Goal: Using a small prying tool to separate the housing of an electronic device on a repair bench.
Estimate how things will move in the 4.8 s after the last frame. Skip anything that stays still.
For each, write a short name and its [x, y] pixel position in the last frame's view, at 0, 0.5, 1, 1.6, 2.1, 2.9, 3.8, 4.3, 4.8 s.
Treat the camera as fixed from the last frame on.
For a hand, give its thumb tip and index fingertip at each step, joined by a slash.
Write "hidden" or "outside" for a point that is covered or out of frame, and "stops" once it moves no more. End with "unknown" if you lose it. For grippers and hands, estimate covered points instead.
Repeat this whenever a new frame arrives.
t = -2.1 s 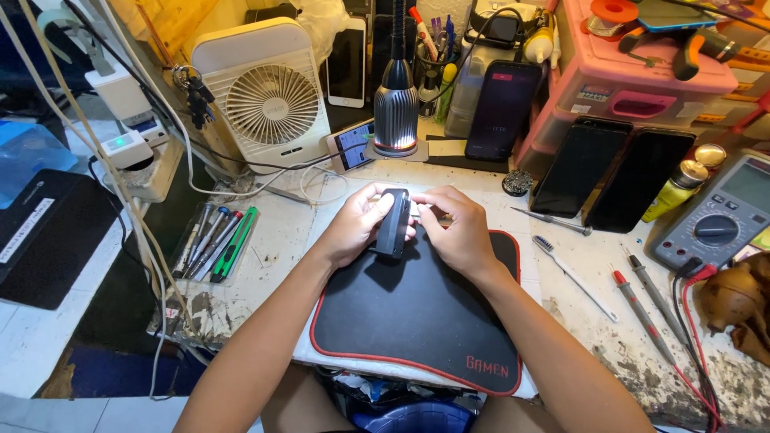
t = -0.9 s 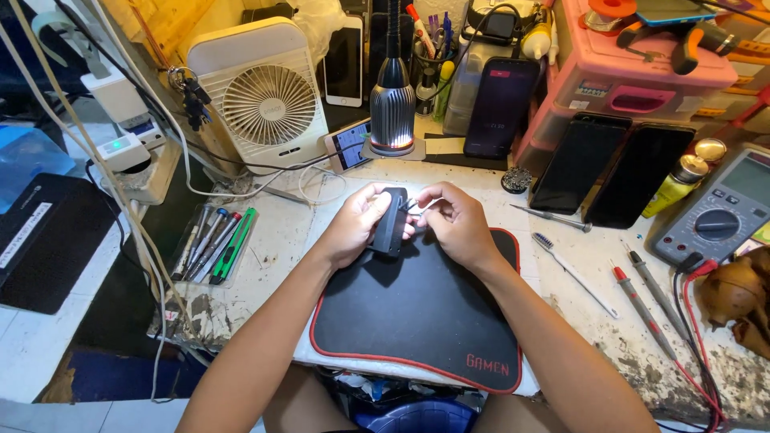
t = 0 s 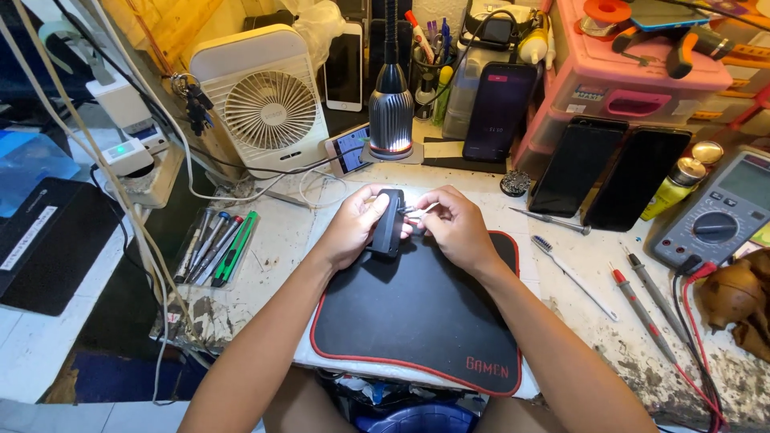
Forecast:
black plastic device housing: [387, 223] [393, 228] [395, 215] [408, 203] [402, 211] [405, 208] [408, 232] [408, 233] [407, 210]
small thin metal prying tool: [422, 209] [441, 200] hidden hidden hidden hidden hidden hidden hidden
left hand: [387, 197]/[399, 193] [396, 203]/[404, 200] [387, 195]/[385, 186] [405, 218]/[400, 178] [405, 224]/[404, 193] [400, 215]/[399, 196] [405, 244]/[407, 221] [404, 248]/[405, 223] [391, 204]/[391, 186]
right hand: [428, 216]/[417, 206] [430, 199]/[428, 186] [406, 227]/[410, 210] [414, 214]/[422, 196] [412, 224]/[412, 198] [405, 223]/[415, 173] [414, 243]/[410, 220] [416, 244]/[411, 220] [434, 201]/[418, 200]

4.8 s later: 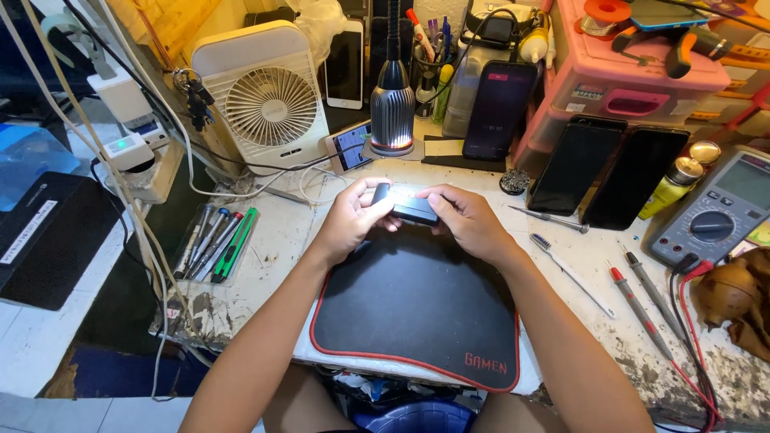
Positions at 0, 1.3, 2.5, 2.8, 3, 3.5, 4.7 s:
left hand: [391, 200]/[391, 183] [391, 200]/[396, 180] [390, 205]/[394, 199] [382, 197]/[387, 193] [387, 201]/[391, 198] [387, 202]/[384, 179] [387, 207]/[369, 177]
right hand: [434, 197]/[417, 197] [409, 227]/[415, 203] [407, 224]/[409, 225] [407, 231]/[408, 222] [409, 221]/[410, 220] [410, 212]/[411, 216] [416, 220]/[417, 218]

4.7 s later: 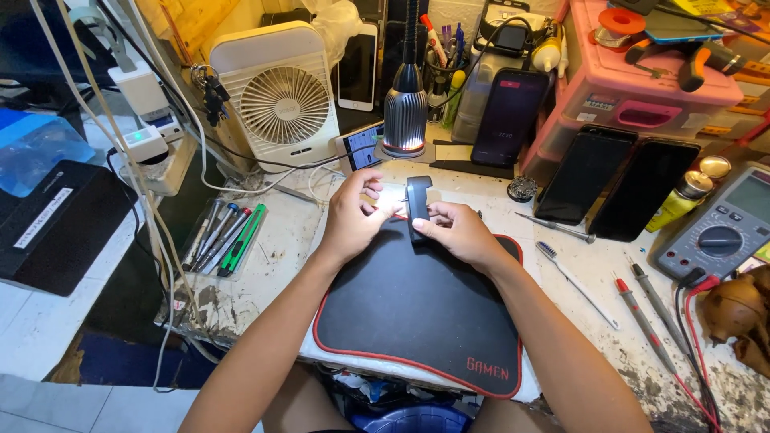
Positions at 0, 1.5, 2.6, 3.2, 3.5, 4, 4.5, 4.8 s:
left hand: [395, 208]/[378, 177] [386, 203]/[394, 201] [392, 202]/[398, 189] [390, 199]/[384, 188] [394, 201]/[400, 188] [394, 202]/[397, 202] [398, 204]/[406, 193] [395, 201]/[400, 202]

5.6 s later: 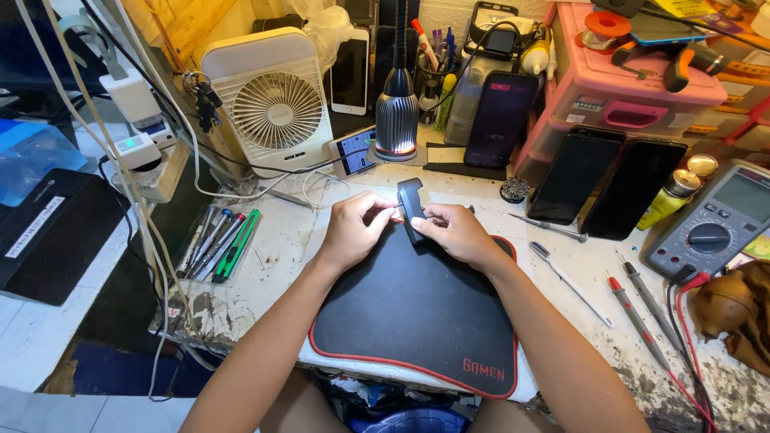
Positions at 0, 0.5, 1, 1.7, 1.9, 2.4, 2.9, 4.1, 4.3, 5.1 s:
black plastic device housing: [411, 210] [412, 212] [409, 215] [413, 210] [412, 210] [410, 211] [412, 211] [411, 214] [411, 213] [425, 222]
left hand: [392, 208]/[395, 207] [393, 208]/[397, 207] [388, 202]/[393, 198] [388, 206]/[394, 204] [388, 202]/[393, 201] [386, 201]/[390, 201] [385, 202]/[393, 203] [386, 202]/[391, 201] [387, 202]/[391, 202] [394, 206]/[406, 194]

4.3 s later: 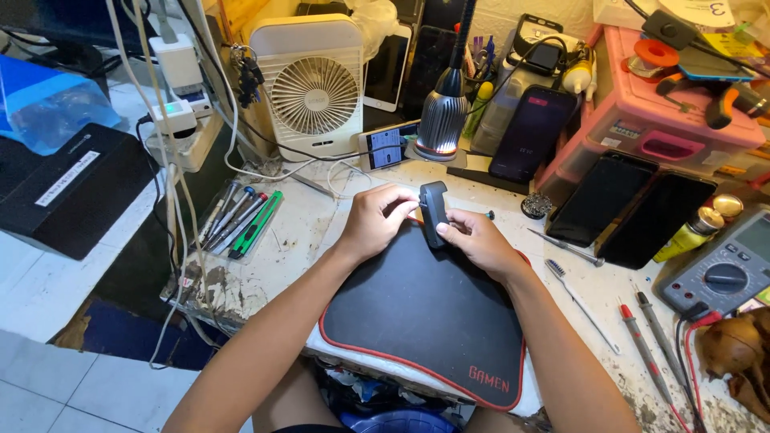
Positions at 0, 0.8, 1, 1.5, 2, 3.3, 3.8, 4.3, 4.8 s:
black plastic device housing: [433, 214] [449, 225] [446, 232] [445, 236] [440, 235] [495, 192] [458, 204] stops
small thin metal prying tool: [417, 203] hidden hidden hidden hidden hidden [439, 182] [440, 179] [446, 192]
left hand: [414, 201]/[418, 200] [421, 205]/[434, 195] [419, 202]/[424, 185] [434, 226]/[445, 209] [430, 219]/[442, 198] [453, 194]/[458, 192] [441, 182]/[441, 165] [434, 183]/[451, 171] [433, 191]/[453, 188]
right hand: [442, 228]/[437, 229] [446, 211]/[429, 224] [454, 208]/[427, 236] [449, 210]/[430, 234] [443, 203]/[418, 232] [485, 205]/[520, 175] [473, 199]/[452, 190] [468, 201]/[455, 189] [472, 199]/[458, 187]

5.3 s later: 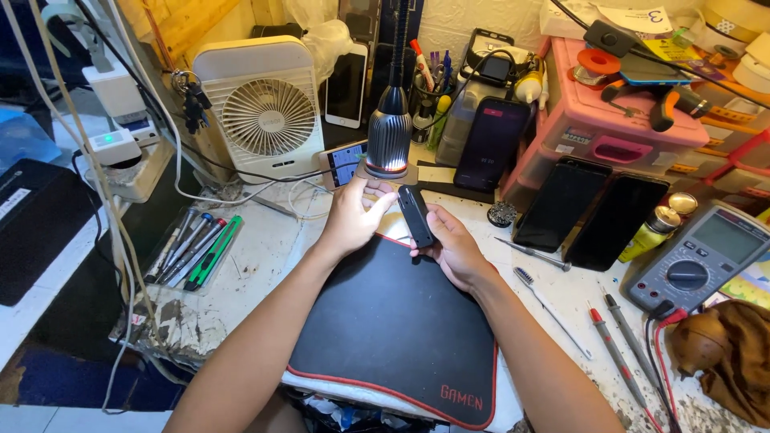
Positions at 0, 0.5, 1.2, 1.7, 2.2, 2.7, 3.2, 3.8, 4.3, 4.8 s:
left hand: [393, 195]/[385, 184] [394, 202]/[402, 193] [398, 205]/[402, 202] [394, 207]/[398, 201] [395, 207]/[400, 203] [392, 203]/[395, 198] [389, 201]/[392, 197] [392, 196]/[391, 195] [393, 195]/[384, 184] [389, 198]/[383, 185]

